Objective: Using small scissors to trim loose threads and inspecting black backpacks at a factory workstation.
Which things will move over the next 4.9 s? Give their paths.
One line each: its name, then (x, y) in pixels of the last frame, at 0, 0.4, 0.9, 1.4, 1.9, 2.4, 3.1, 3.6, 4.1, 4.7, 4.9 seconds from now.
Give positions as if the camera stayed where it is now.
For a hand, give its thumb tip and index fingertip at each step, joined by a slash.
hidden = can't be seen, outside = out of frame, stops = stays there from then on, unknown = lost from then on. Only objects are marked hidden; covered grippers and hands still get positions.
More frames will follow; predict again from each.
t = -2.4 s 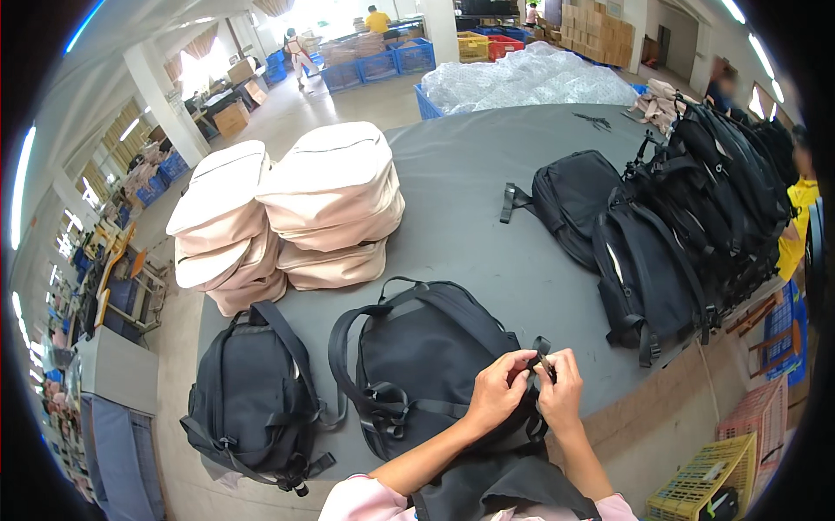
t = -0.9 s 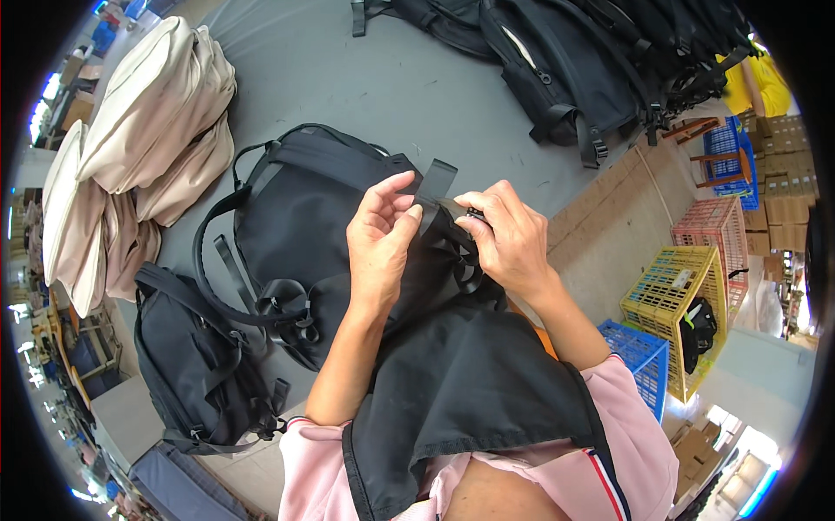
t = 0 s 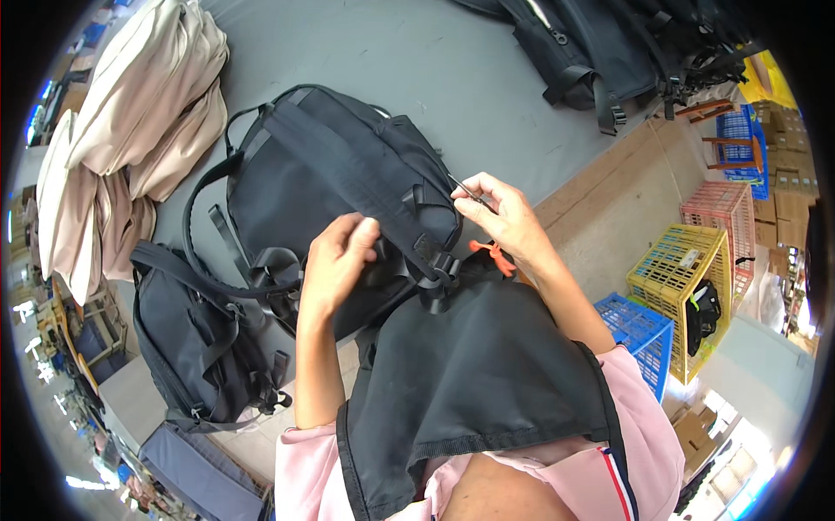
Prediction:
small black thread snips with orange cord: (475, 197) (429, 202) (409, 221) (433, 236) (414, 245) (425, 216) (434, 240) (438, 237) (436, 245) (405, 187) (391, 180)
left hand: (376, 221)/(373, 229) (377, 250)/(389, 246) (389, 277)/(364, 282) (385, 266)/(385, 239) (383, 277)/(380, 249) (384, 273)/(390, 237) (397, 265)/(393, 242) (401, 265)/(397, 242) (354, 265)/(374, 243) (431, 282)/(407, 255) (419, 268)/(397, 251)
right hand: (457, 204)/(455, 195) (408, 223)/(406, 203) (391, 238)/(373, 221) (434, 249)/(425, 218) (437, 244)/(421, 231) (446, 215)/(421, 212) (433, 248)/(431, 226) (438, 247)/(436, 225) (425, 263)/(409, 199) (379, 198)/(374, 179) (380, 193)/(366, 200)

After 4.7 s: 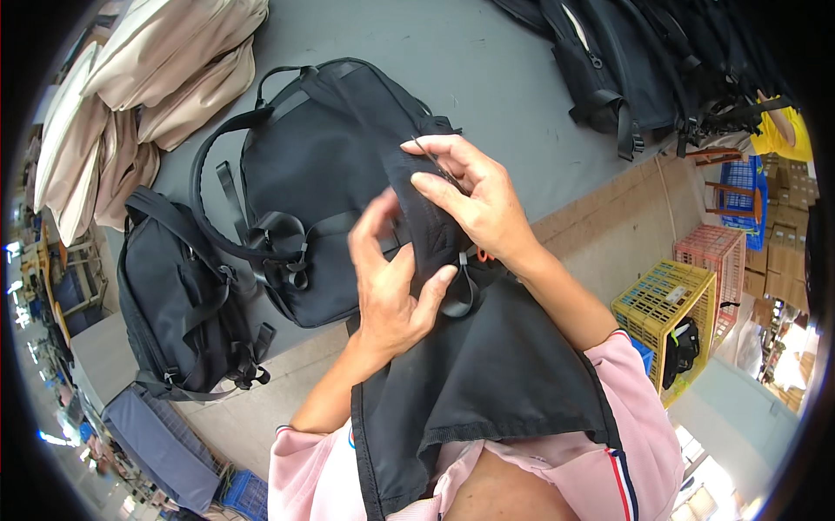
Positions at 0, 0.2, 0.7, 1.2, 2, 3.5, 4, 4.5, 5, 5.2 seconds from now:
small black thread snips with orange cord: (444, 169) (429, 161) (470, 201) (467, 202) (468, 198) (479, 210) (411, 197) (435, 218) (425, 220) (427, 220)
left hand: (451, 269)/(431, 238) (442, 253)/(424, 232) (424, 242)/(421, 201) (427, 243)/(427, 207) (413, 242)/(423, 204) (473, 275)/(440, 263) (388, 243)/(385, 244) (381, 211)/(401, 219) (385, 214)/(406, 226) (382, 214)/(403, 220)
right hand: (417, 175)/(413, 157) (417, 170)/(400, 176) (457, 210)/(467, 183) (455, 213)/(463, 192) (452, 205)/(458, 190) (452, 225)/(458, 218) (393, 210)/(375, 198) (438, 232)/(425, 202) (449, 229)/(423, 205) (436, 230)/(420, 205)

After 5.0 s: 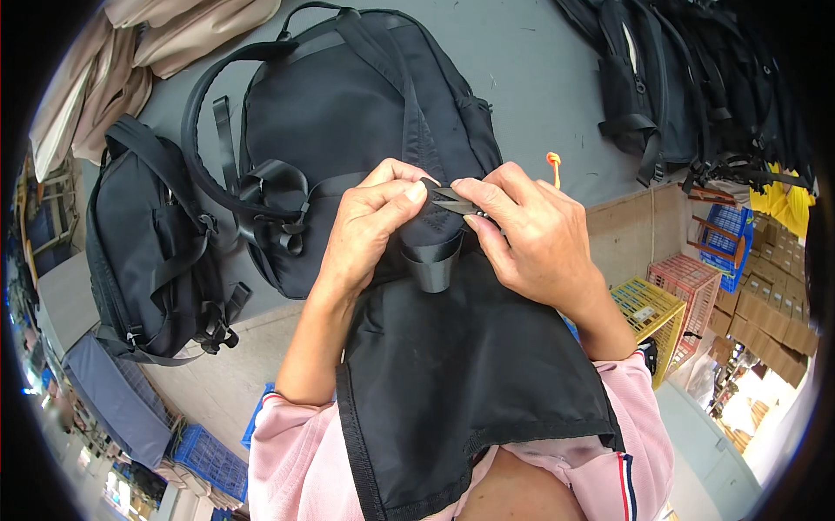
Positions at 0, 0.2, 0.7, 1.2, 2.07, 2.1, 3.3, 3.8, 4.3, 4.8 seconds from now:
small black thread snips with orange cord: (462, 203) (463, 203) (465, 210) (469, 203) (462, 201) (460, 201) (466, 189) (471, 189) (456, 195) (461, 193)
right hand: (484, 217)/(467, 187) (470, 216)/(461, 186) (460, 224)/(455, 196) (476, 212)/(459, 185) (455, 212)/(445, 185) (453, 211)/(442, 185) (478, 197)/(451, 174) (483, 194)/(465, 178) (475, 202)/(456, 185) (461, 203)/(448, 180)

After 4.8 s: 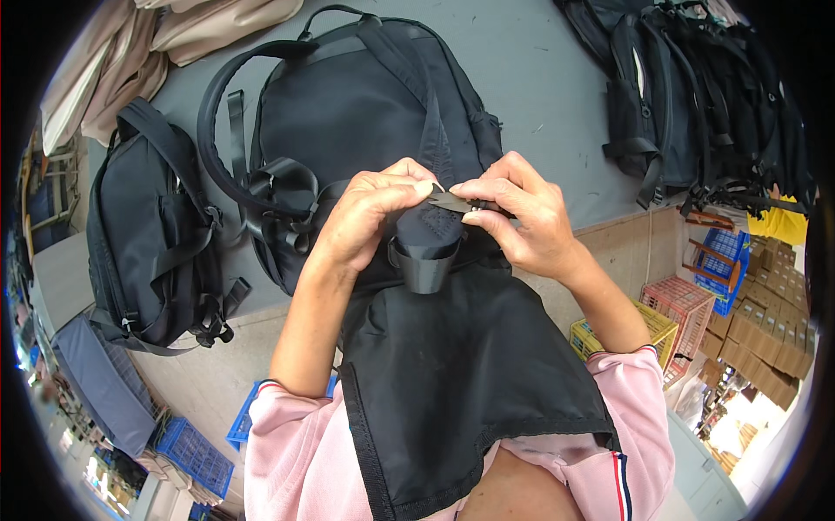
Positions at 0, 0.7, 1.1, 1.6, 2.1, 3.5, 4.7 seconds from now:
small black thread snips with orange cord: (470, 204) (495, 201) (483, 215) (538, 203) (484, 213) (500, 226) (525, 155)
black backpack: (373, 142) (376, 143) (380, 142) (376, 143) (381, 147) (393, 154) (392, 146)
left hand: (425, 191)/(441, 198) (431, 193)/(445, 199) (432, 194)/(448, 202) (434, 194)/(450, 201) (429, 195)/(443, 209) (316, 56)/(302, 71) (420, 184)/(437, 147)
right hand: (469, 214)/(459, 191) (465, 205)/(469, 190) (464, 216)/(463, 200) (498, 197)/(507, 189) (470, 228)/(476, 210) (481, 226)/(490, 214) (494, 154)/(474, 142)

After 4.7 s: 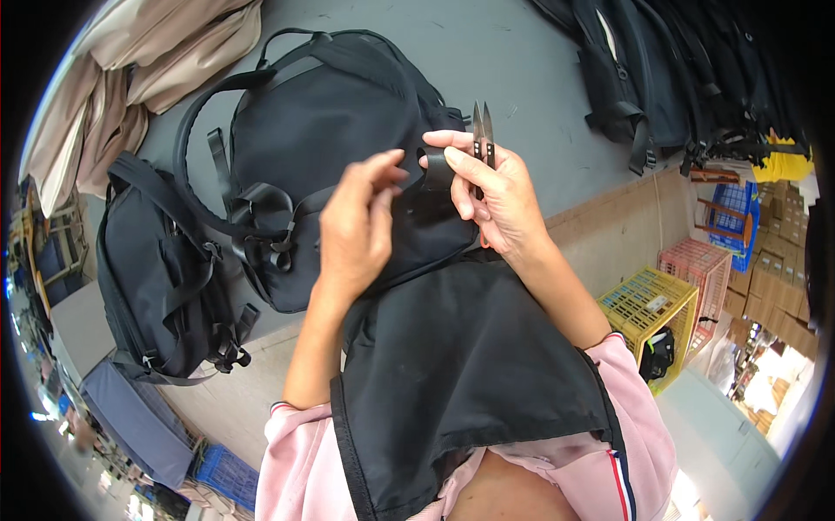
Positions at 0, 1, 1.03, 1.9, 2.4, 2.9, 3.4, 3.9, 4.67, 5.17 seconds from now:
small black thread snips with orange cord: (484, 143) (475, 223) (475, 223) (506, 203) (479, 199) (480, 196) (454, 131) (478, 80) (494, 73) (547, 118)
black backpack: (350, 163) (347, 165) (347, 165) (346, 164) (346, 166) (344, 162) (347, 170) (357, 161) (233, 20) (347, 31)
left hand: (388, 192)/(394, 154) (421, 222)/(435, 198) (422, 222)/(435, 198) (443, 197)/(424, 194) (442, 203)/(438, 200) (445, 217)/(440, 207) (250, 166)/(212, 141) (226, 163)/(177, 136) (114, 153)/(71, 138) unknown
right hand: (451, 149)/(431, 141) (479, 233)/(478, 210) (478, 232)/(477, 209) (497, 208)/(498, 189) (478, 204)/(478, 186) (476, 203)/(476, 187) (426, 133)/(421, 117) (449, 109)/(444, 81) (460, 84)/(472, 32) (541, 96)/(523, 91)

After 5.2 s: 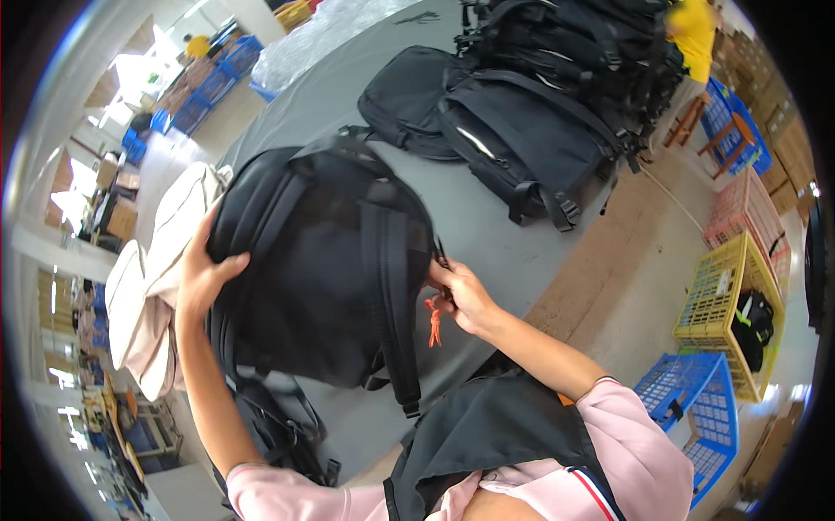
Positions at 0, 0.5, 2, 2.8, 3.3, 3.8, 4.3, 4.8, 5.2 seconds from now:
small black thread snips with orange cord: (444, 267) (471, 183) (457, 313) (462, 214) (368, 235) (380, 257) (355, 226) (348, 228) (347, 228)
black backpack: (320, 267) (451, 81) (461, 103) stops
black backpack: hidden hidden (243, 468) (370, 315) (354, 311) (365, 304) (357, 291) stops
left hand: (245, 262)/(221, 202) (467, 24)/outside (260, 452)/(258, 445) (427, 364)/(421, 335) (404, 353)/(403, 345) (336, 234)/(339, 234) (333, 235)/(338, 227) stops
right hand: (427, 259)/(419, 261) (471, 149)/(459, 142) (440, 310)/(435, 310) (448, 223)/(448, 230) (361, 249)/(364, 238) (373, 264)/(372, 256) (352, 233)/(354, 224) (348, 233)/(348, 227) (348, 231)/(348, 226)

